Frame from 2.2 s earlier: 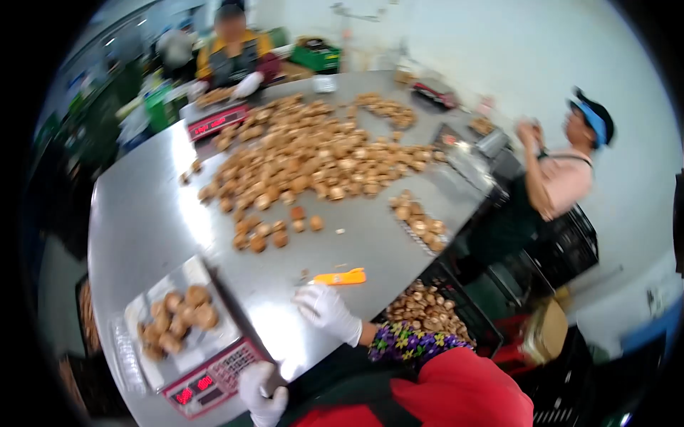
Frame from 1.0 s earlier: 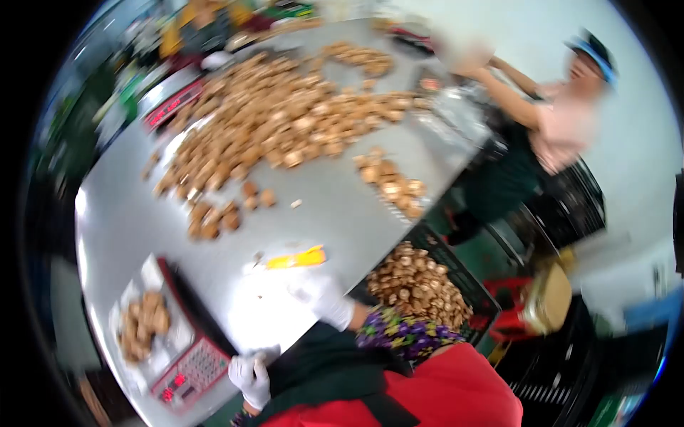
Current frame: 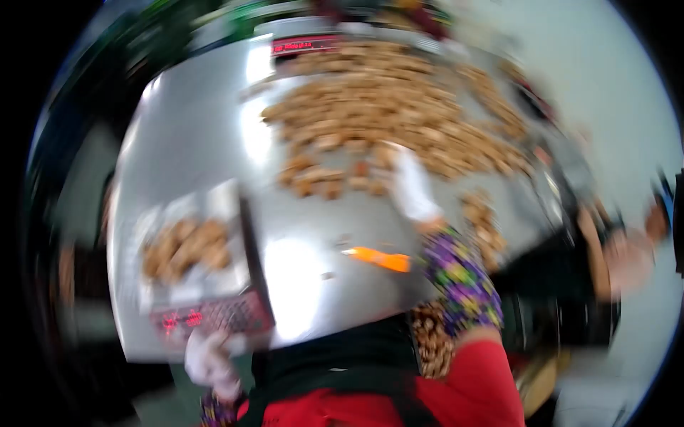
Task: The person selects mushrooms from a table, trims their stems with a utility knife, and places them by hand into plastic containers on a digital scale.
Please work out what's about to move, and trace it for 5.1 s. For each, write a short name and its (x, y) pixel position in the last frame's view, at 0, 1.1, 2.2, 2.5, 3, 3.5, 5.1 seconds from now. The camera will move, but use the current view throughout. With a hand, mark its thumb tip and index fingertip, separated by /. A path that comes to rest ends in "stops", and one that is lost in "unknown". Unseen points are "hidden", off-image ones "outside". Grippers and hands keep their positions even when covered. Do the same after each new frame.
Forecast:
clear plastic tray filled with mushrooms: (187, 250) (187, 250) (422, 236) (426, 237) (438, 233) (457, 231) (458, 229)
left hand: (211, 340)/(216, 333) (127, 275)/(129, 268) (380, 194)/(376, 194) (392, 197)/(392, 197) (412, 211)/(412, 212) (436, 221)/(431, 208) unknown
right hand: (394, 149)/(384, 143) (244, 230)/(250, 244) (454, 276)/(451, 280) (451, 275)/(448, 278) (453, 269)/(452, 271) (469, 264)/(467, 266) unknown

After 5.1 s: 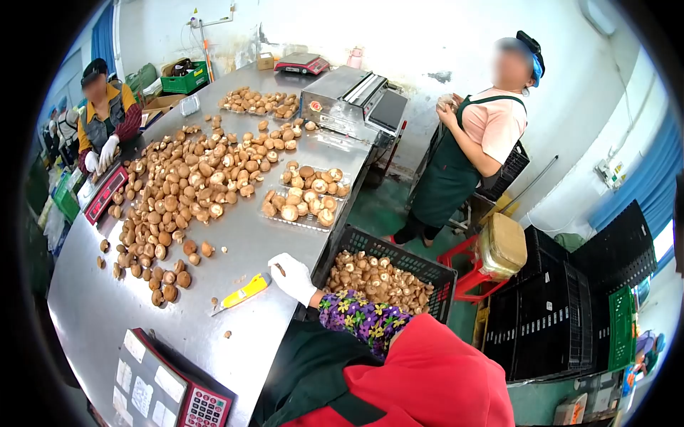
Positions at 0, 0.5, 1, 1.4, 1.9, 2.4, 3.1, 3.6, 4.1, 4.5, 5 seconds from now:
clear plastic tray: hidden outside (104, 417) (141, 401) stops
handful of brown mushrooms: hidden hidden hidden hidden hidden hidden hidden (226, 245) (214, 242) (214, 238) (216, 283)

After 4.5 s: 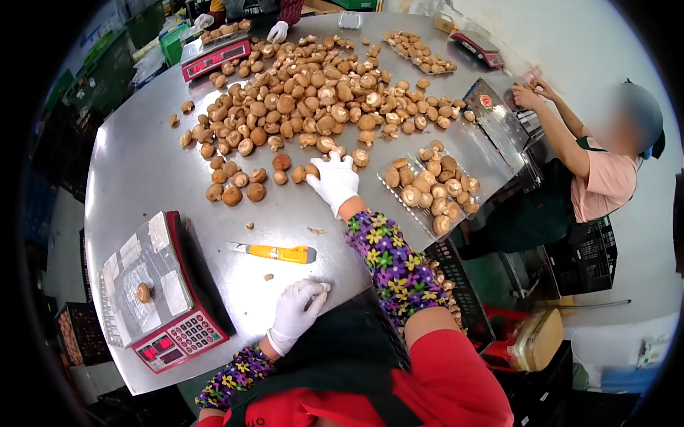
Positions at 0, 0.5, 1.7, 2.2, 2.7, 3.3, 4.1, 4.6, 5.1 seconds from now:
handful of brown mushrooms: (322, 165) (298, 226) (296, 269) (291, 287) (252, 314) (130, 290) stops
handful of brown mushrooms: hidden hidden (358, 108) (340, 111) (240, 188) (153, 271) stops
left hand: (325, 296)/(325, 291) (272, 250)/(295, 238) (263, 250)/(299, 238) (261, 267)/(289, 255) (212, 294)/(242, 281) (137, 302)/(109, 277) (253, 324)/(251, 306) (275, 281)/(275, 264) (278, 285)/(282, 272)
right hand: (312, 177)/(318, 165) (296, 236)/(294, 213) (348, 111)/(361, 101) (324, 108)/(333, 106) (219, 184)/(215, 173) (144, 277)/(125, 248) (252, 146)/(254, 130) (234, 143)/(235, 117) (235, 141)/(236, 134)

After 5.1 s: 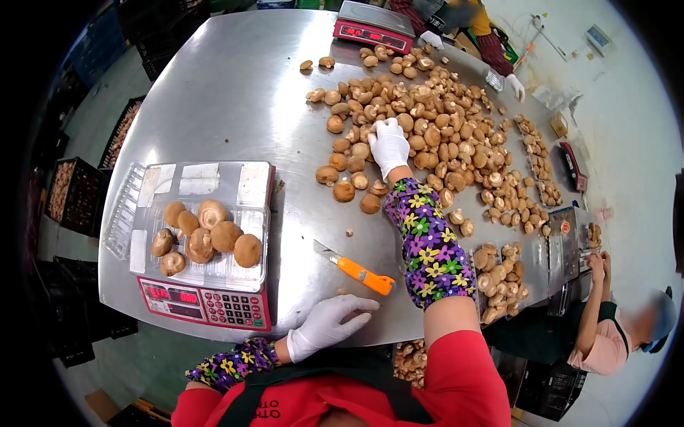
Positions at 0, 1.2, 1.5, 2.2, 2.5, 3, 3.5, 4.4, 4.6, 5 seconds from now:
few brown mushrooms: (378, 128) (339, 306) (342, 303) (345, 311) (303, 317) (136, 248) (165, 244) hidden hidden hidden
few brown mushrooms: hidden hidden (405, 123) (393, 127) (395, 122) (162, 237) (200, 222) hidden hidden hidden
brown mushroom: hidden hidden hidden hidden hidden hidden hidden (290, 179) (304, 214) hidden
left hand: (366, 317)/(374, 305) (329, 279)/(352, 287) (344, 287)/(357, 283) (344, 288)/(358, 287) (315, 320)/(325, 301) (152, 260)/(141, 205) (185, 256)/(157, 208) (209, 257)/(193, 212) (223, 278)/(219, 241) (225, 259)/(220, 203)
right hand: (370, 137)/(374, 130) (401, 215)/(399, 208) (403, 134)/(404, 115) (384, 129)/(390, 123) (395, 125)/(403, 118) (175, 247)/(166, 227) (209, 225)/(197, 197) (309, 160)/(289, 159) (304, 182)/(291, 184) (264, 229)/(258, 198)

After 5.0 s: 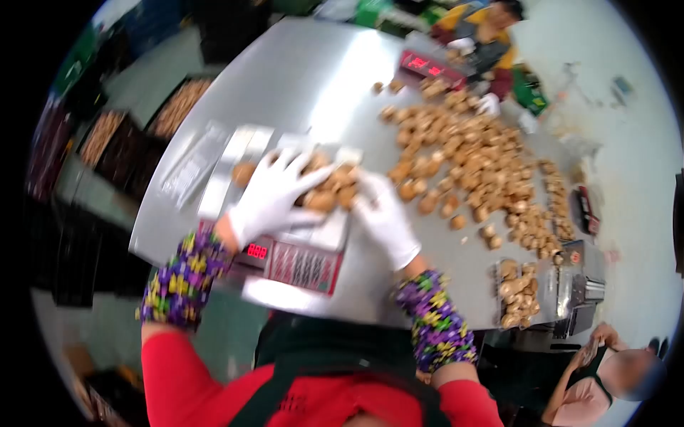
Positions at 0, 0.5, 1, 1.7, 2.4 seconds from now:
clear plastic tray: (299, 184) (299, 184) (299, 184) (299, 184) (297, 169)
left hand: (317, 218)/(330, 168) (314, 194)/(323, 157) (281, 167)/(282, 132) (152, 166)/(156, 158) (251, 145)/(259, 128)
right hand: (357, 199)/(358, 174) (394, 185)/(390, 183) (435, 207)/(442, 200) (429, 217)/(428, 206) (354, 174)/(353, 152)

